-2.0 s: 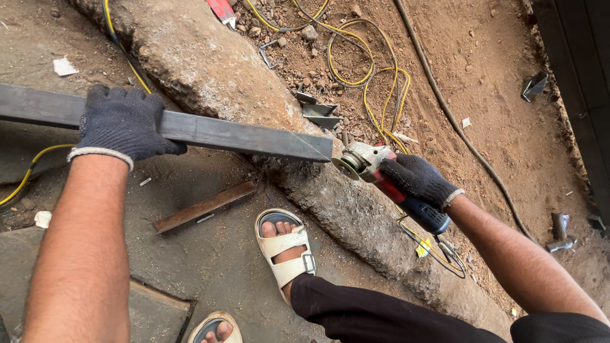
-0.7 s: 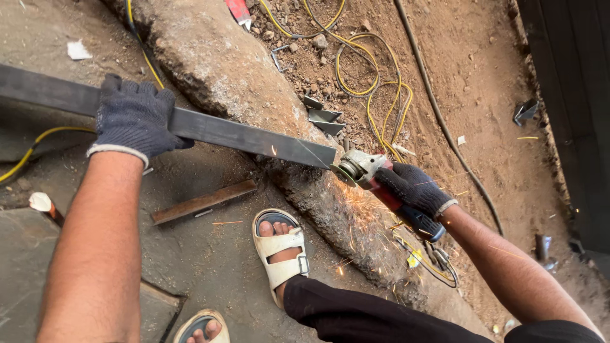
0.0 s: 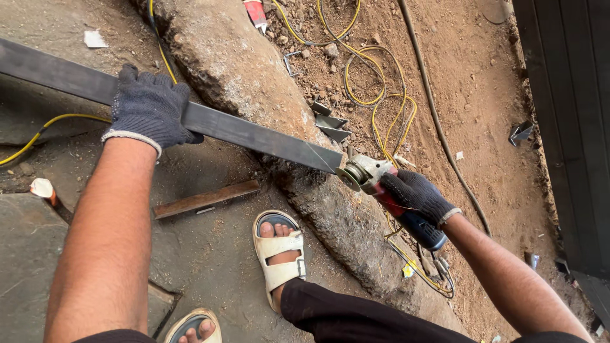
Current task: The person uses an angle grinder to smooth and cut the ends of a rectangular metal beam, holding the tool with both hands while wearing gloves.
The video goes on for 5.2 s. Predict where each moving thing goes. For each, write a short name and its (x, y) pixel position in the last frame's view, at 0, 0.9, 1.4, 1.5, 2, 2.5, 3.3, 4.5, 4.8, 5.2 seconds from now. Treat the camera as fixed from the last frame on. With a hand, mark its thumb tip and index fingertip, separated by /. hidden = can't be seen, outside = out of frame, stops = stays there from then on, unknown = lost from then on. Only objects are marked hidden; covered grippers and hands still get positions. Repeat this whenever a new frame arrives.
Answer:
red and black angle grinder: (388, 198) (389, 192) (388, 190) (388, 190) (396, 194) (392, 192) (390, 187) (389, 183) stops
dark grey rectangular metal beam: (193, 116) (197, 118) (199, 118) (198, 119) (201, 121) (200, 119) (205, 120) stops
left hand: (198, 141)/(179, 95) (201, 142)/(182, 97) (203, 141)/(184, 95) (203, 141)/(186, 94) (203, 143)/(186, 99) (204, 142)/(185, 95) (200, 139)/(190, 95) stops
right hand: (383, 176)/(388, 190) (380, 175)/(384, 180) (380, 174)/(384, 182) (380, 175)/(383, 180) (392, 166)/(392, 176) (384, 171)/(387, 183) (383, 167)/(385, 175) stops

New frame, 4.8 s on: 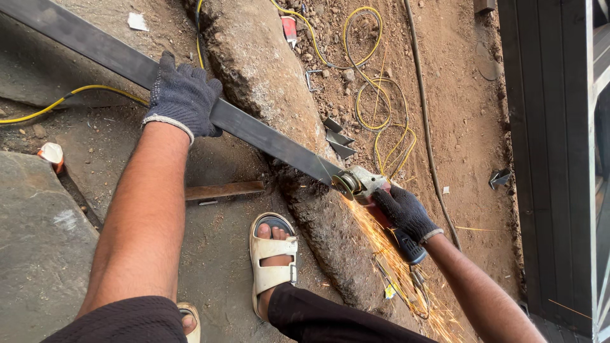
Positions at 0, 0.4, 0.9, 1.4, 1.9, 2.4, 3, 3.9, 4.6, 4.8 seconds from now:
red and black angle grinder: (379, 212) (378, 210) (377, 208) (376, 205) (374, 201) (372, 198) (370, 192) (368, 186) stops
right hand: (377, 192)/(376, 200) (376, 190)/(376, 201) (376, 187)/(376, 198) (375, 180)/(372, 196) (372, 179)/(370, 192) (369, 177)/(371, 188) (369, 172)/(369, 180) (365, 166)/(368, 176) (364, 164)/(367, 171) (363, 163)/(365, 169)

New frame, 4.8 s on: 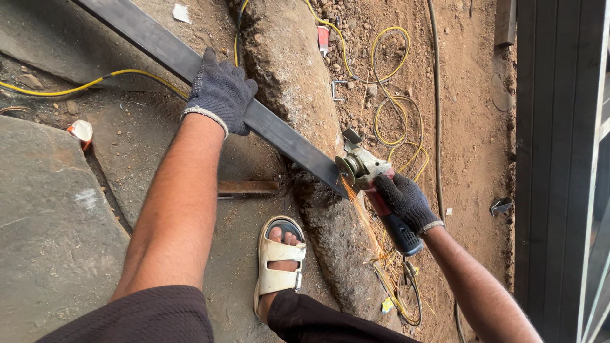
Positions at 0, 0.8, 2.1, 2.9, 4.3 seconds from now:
red and black angle grinder: (378, 199) (376, 198) (384, 226) (385, 226) (382, 216)
left hand: (242, 133)/(249, 84) (239, 133)/(247, 85) (233, 131)/(236, 81) (233, 130)/(238, 79) (232, 129)/(236, 86)
right hand: (380, 179)/(379, 184) (378, 174)/(376, 186) (387, 204)/(381, 212) (386, 207)/(383, 211) (383, 196)/(383, 206)

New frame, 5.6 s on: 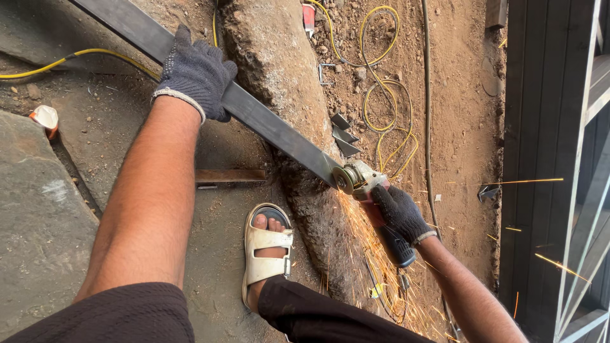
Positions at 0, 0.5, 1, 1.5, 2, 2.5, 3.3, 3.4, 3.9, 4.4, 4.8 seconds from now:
red and black angle grinder: (375, 210) (374, 212) (382, 227) (376, 213) (376, 205) (371, 204) stops
left hand: (220, 121)/(229, 66) (221, 123)/(230, 65) (218, 119)/(232, 65) (217, 108)/(228, 66) (223, 123)/(228, 74) (220, 119)/(226, 71) (220, 119)/(228, 70) (219, 117)/(229, 72) (223, 121)/(233, 70) (223, 119)/(234, 71) (220, 115)/(229, 75)
right hand: (374, 198)/(376, 197) (375, 191)/(376, 204) (383, 208)/(384, 220) (377, 190)/(377, 199) (379, 185)/(379, 196) (374, 185)/(373, 194) (372, 186)/(372, 189) (374, 182)/(372, 190) (371, 183)/(371, 189) (367, 190)/(371, 186) (369, 186)/(368, 188)

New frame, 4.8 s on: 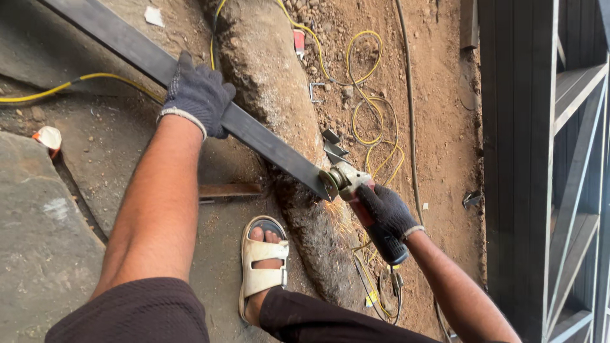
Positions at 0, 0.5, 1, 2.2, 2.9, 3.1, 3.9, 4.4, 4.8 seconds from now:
red and black angle grinder: (364, 209) (361, 203) (362, 203) (359, 200) (358, 201) (359, 204) (355, 204) (354, 230) (361, 225)
dark grey rectangular metal beam: (232, 119) (231, 121) (231, 119) (229, 120) (228, 119) (228, 119) (225, 120) (226, 110) (207, 83)
left hand: (216, 131)/(223, 94) (218, 138)/(226, 93) (219, 137)/(227, 89) (215, 133)/(225, 90) (215, 137)/(224, 88) (215, 137)/(223, 89) (212, 138)/(221, 92) (214, 129)/(214, 85) (308, 196)/(301, 180)
right hand: (360, 194)/(360, 196) (356, 193)/(356, 182) (360, 195)/(359, 188) (356, 178)/(357, 191) (356, 180)/(355, 188) (354, 182)/(354, 193) (347, 183)/(348, 191) (364, 208)/(359, 218) (399, 220)/(357, 211)

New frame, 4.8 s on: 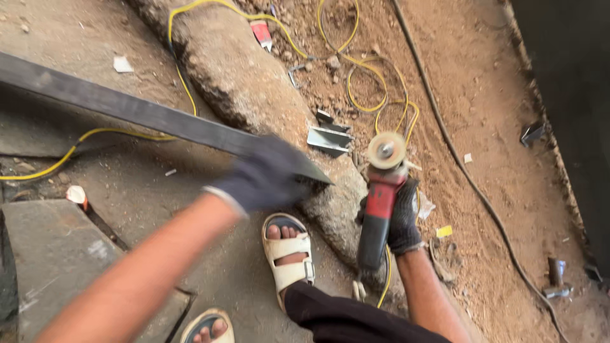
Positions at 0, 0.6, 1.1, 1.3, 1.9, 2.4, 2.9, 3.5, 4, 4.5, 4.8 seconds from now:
red and black angle grinder: (380, 198) (413, 197) (395, 197) (402, 209) (435, 235) (418, 248) (401, 261) (379, 263) (355, 251) (366, 248) (373, 243)
dark grey rectangular metal beam: (172, 123) (172, 123) (172, 123) (172, 123) (172, 123) (218, 146) (148, 174) (187, 181) (199, 181) (195, 180) (193, 179)
left hand: (301, 191)/(292, 177) (405, 264)/(389, 226) (392, 264)/(364, 232) (393, 275)/(369, 238) (240, 173)/(245, 152) (203, 157)/(206, 130) (207, 194)/(199, 165) (240, 175)/(238, 172) (242, 178)/(244, 171) (240, 180)/(242, 171) (252, 190)/(240, 174)
right hand: (418, 182)/(373, 185) (460, 198)/(407, 175) (430, 187)/(397, 179) (440, 196)/(392, 183) (412, 245)/(421, 225) (437, 310)/(461, 305) (381, 266)/(397, 253) (361, 267)/(377, 256) (337, 257)/(355, 249) (350, 249)/(361, 242) (361, 239)/(366, 234)

